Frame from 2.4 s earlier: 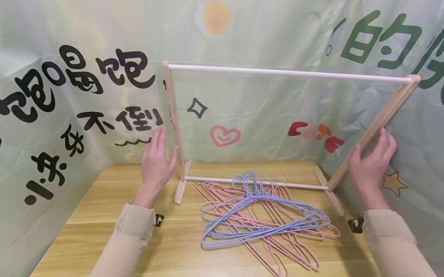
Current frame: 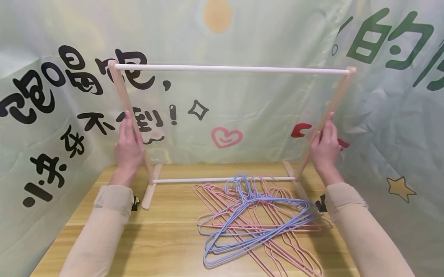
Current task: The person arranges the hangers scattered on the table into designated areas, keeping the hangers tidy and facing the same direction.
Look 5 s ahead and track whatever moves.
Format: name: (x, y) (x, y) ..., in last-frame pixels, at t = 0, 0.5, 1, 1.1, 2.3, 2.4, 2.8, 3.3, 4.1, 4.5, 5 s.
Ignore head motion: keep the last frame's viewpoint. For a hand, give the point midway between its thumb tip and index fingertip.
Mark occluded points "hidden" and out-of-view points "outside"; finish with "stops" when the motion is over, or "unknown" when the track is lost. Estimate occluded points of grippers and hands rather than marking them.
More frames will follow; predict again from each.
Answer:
left hand: (135, 121) (127, 122) (125, 119) (123, 115) (120, 77) (120, 72) (132, 64) (141, 65) stops
right hand: (330, 121) (323, 123) (323, 123) (322, 123) (323, 125) (319, 127) (299, 146) (286, 170) (280, 188) (279, 198) (278, 202)

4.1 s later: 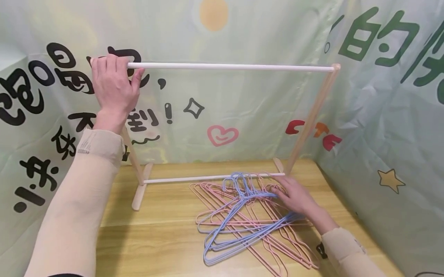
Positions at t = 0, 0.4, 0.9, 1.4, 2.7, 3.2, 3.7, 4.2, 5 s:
blue wire hanger: hidden hidden (254, 222) (255, 226) (256, 207) (259, 204) (272, 174) (294, 138) (318, 103)
right hand: (276, 184) (276, 194) (275, 197) (276, 198) (289, 192) (295, 191) (312, 174) (338, 140) (370, 105)

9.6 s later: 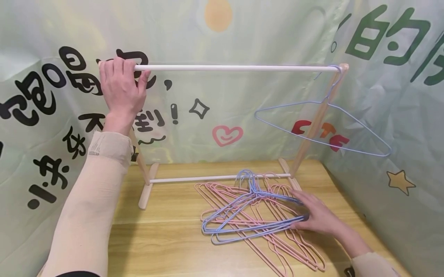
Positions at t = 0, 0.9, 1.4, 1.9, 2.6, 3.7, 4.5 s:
blue wire hanger: hidden (258, 216) (256, 217) (257, 222) (255, 202) (304, 120) (317, 120)
right hand: (294, 209) (294, 215) (293, 217) (291, 220) (296, 202) (354, 142) (368, 139)

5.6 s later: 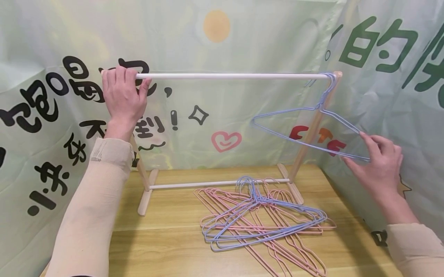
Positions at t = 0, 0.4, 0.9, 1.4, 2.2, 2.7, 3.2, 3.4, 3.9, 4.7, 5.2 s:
right hand: (359, 146) (360, 147) (346, 163) (306, 191) (292, 217) (292, 220) (292, 222) (293, 223) (292, 222) (290, 222) (295, 220)

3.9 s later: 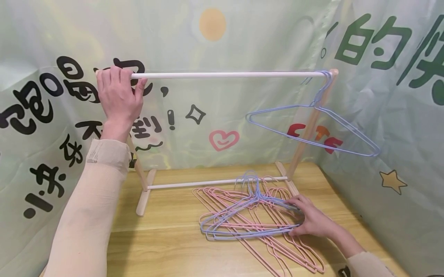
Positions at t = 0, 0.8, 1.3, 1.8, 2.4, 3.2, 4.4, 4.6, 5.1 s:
blue hanger with notched shoulders: hidden hidden hidden (255, 219) (253, 213) (261, 188) (299, 119) (302, 117) (303, 123)
right hand: (290, 219) (288, 220) (293, 218) (292, 217) (291, 208) (299, 189) (346, 127) (347, 123) (346, 127)

